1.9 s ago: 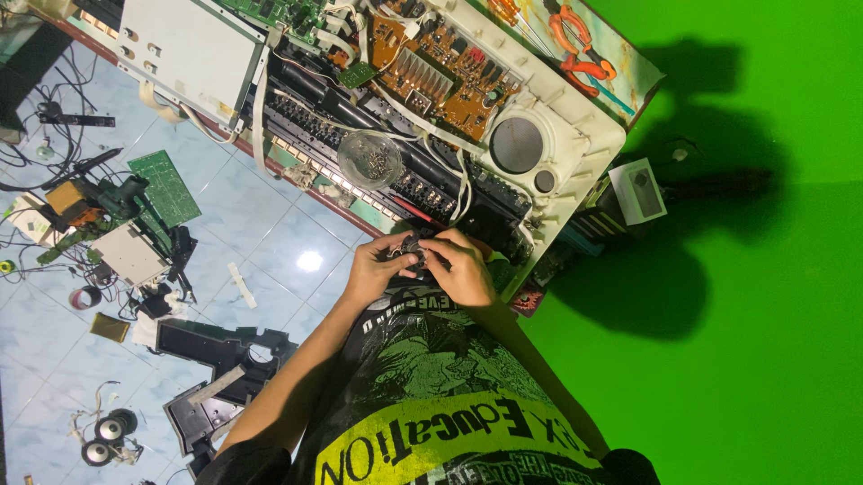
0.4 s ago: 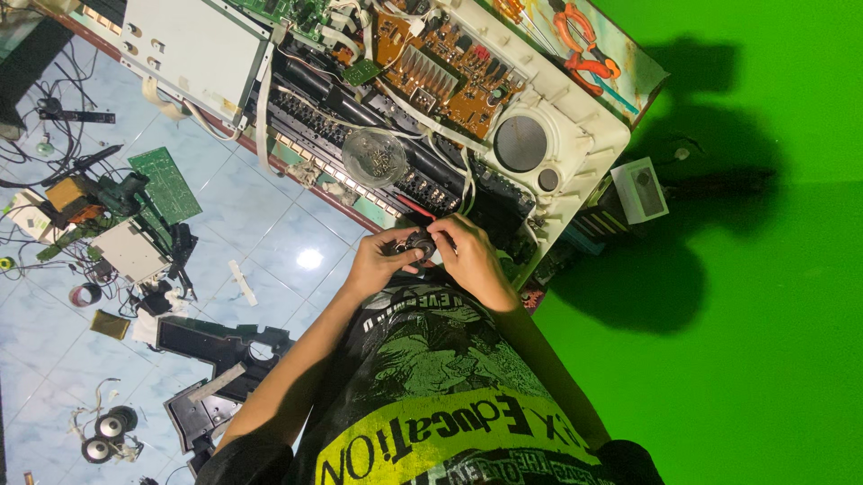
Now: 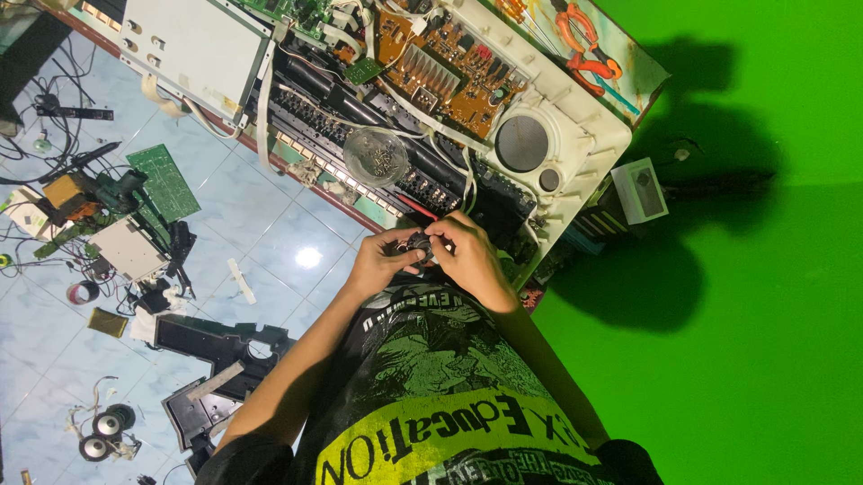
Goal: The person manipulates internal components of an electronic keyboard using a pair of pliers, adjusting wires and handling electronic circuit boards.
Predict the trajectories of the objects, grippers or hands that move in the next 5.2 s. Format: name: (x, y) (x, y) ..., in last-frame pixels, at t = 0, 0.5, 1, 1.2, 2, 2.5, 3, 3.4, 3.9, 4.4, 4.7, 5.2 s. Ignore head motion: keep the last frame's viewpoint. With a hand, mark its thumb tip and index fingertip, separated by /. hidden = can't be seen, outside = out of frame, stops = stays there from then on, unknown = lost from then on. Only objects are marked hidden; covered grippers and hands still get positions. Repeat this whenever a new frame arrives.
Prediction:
red screwdriver with yellow end: (427, 213) (427, 213) (427, 213) (427, 213) (427, 213) (427, 213) (427, 213) (446, 225) (436, 251) (426, 278) stops
small black component with wires: (417, 245) (417, 246) (419, 247) (419, 248) (420, 248) (419, 249) (420, 247) (415, 246) (398, 227) stops
left hand: (420, 252)/(420, 231) (423, 255)/(424, 233) (423, 257)/(424, 234) (423, 258)/(424, 235) (422, 258)/(424, 234) (424, 258)/(424, 236) (421, 257)/(423, 234) (419, 253)/(419, 234) (404, 235)/(399, 217) stops
right hand: (433, 239)/(431, 230) (432, 241)/(431, 231) (433, 242)/(433, 235) (433, 243)/(431, 236) (435, 240)/(437, 232) (432, 241)/(436, 236) (450, 242)/(453, 231) (456, 242)/(457, 224) (443, 271)/(440, 242) (433, 285)/(428, 261) stops

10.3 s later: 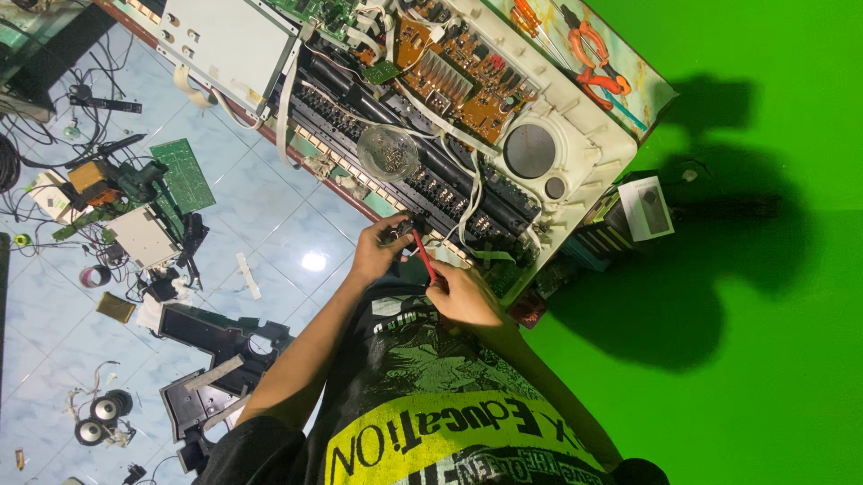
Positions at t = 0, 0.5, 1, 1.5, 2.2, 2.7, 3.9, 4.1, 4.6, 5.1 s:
right hand: (433, 287)/(429, 263) (432, 290)/(428, 259) (432, 294)/(426, 255) (431, 294)/(424, 252) (431, 294)/(425, 252) (432, 291)/(425, 252) (434, 292)/(436, 262) (436, 281)/(434, 267) (442, 266)/(422, 264) (436, 273)/(431, 263)

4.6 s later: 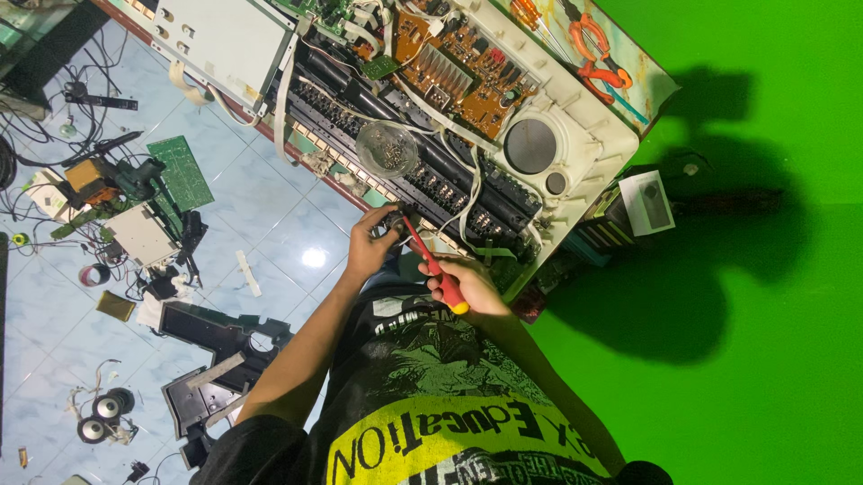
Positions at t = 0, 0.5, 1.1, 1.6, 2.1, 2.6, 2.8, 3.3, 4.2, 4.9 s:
left hand: (396, 229)/(396, 208) (399, 231)/(398, 210) (397, 232)/(396, 212) (401, 234)/(400, 214) (398, 234)/(397, 212) (404, 235)/(403, 213) (403, 234)/(403, 212) (404, 236)/(405, 213) (411, 240)/(411, 219) (411, 238)/(410, 218)
right hand: (442, 262)/(422, 260) (436, 269)/(430, 258) (438, 269)/(427, 258) (433, 268)/(426, 252) (441, 262)/(425, 253) (439, 261)/(431, 253) (439, 259)/(426, 248) (437, 258)/(426, 260) (440, 243)/(427, 240) (439, 253)/(424, 249)

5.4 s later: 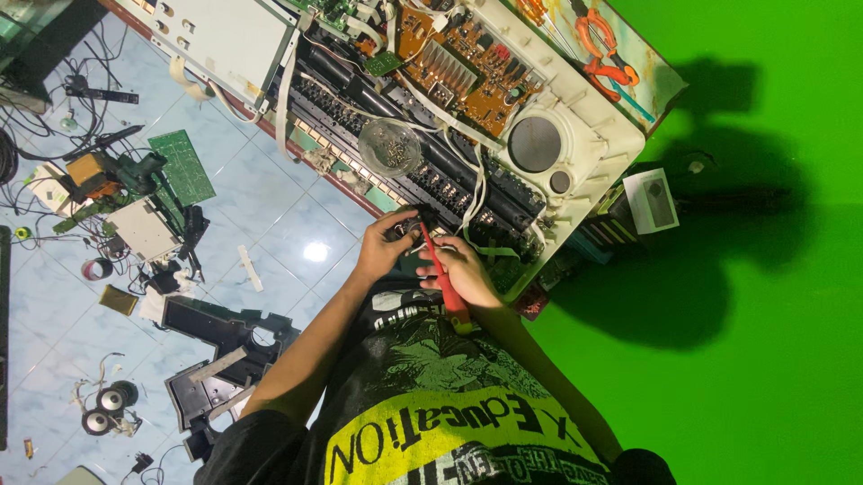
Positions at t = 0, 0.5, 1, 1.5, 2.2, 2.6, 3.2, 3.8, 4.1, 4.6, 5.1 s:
red screwdriver with yellow end: (441, 273) (443, 269) (438, 261) (435, 256) (434, 256) (435, 258) (439, 261) (431, 266) (429, 269) (435, 264) (433, 258)
left hand: (415, 234)/(417, 214) (420, 234)/(421, 214) (410, 225)/(408, 206) (405, 223)/(405, 205) (407, 224)/(406, 206) (407, 225)/(405, 205) (403, 229)/(399, 208) (406, 226)/(403, 206) (407, 232)/(410, 216) (403, 227)/(391, 197) (403, 223)/(395, 203)
right hand: (440, 249)/(434, 242) (442, 276)/(452, 265) (435, 275)/(442, 258) (436, 268)/(432, 239) (437, 264)/(431, 246) (432, 267)/(431, 252) (445, 250)/(424, 245) (431, 267)/(424, 248) (425, 277)/(425, 254) (440, 288)/(448, 272) (435, 276)/(441, 260)

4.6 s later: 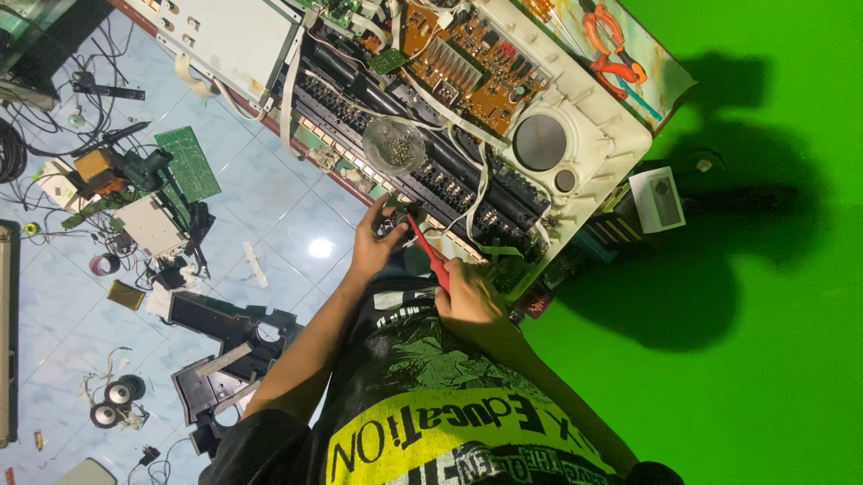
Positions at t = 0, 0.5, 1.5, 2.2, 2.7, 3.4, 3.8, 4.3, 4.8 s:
red screwdriver with yellow end: (437, 264) (435, 258) (427, 256) (430, 262) (432, 267) (445, 232) (428, 228) stops
small black component with wires: (398, 216) (397, 214) (391, 207) (397, 217) (400, 221) (410, 225) (412, 232) (416, 236) (419, 235)
left hand: (405, 226)/(393, 196) (405, 223)/(397, 202) (397, 216)/(390, 196) (405, 225)/(400, 208) (408, 228)/(402, 210) (412, 234)/(406, 216) (413, 239)/(411, 221) stops
right hand: (442, 288)/(450, 273) (437, 277)/(443, 260) (438, 265)/(435, 261) (442, 268)/(435, 245) (438, 271)/(430, 256) (433, 251)/(445, 243) (413, 248)/(430, 231) (418, 252)/(432, 234) (422, 249)/(434, 234)

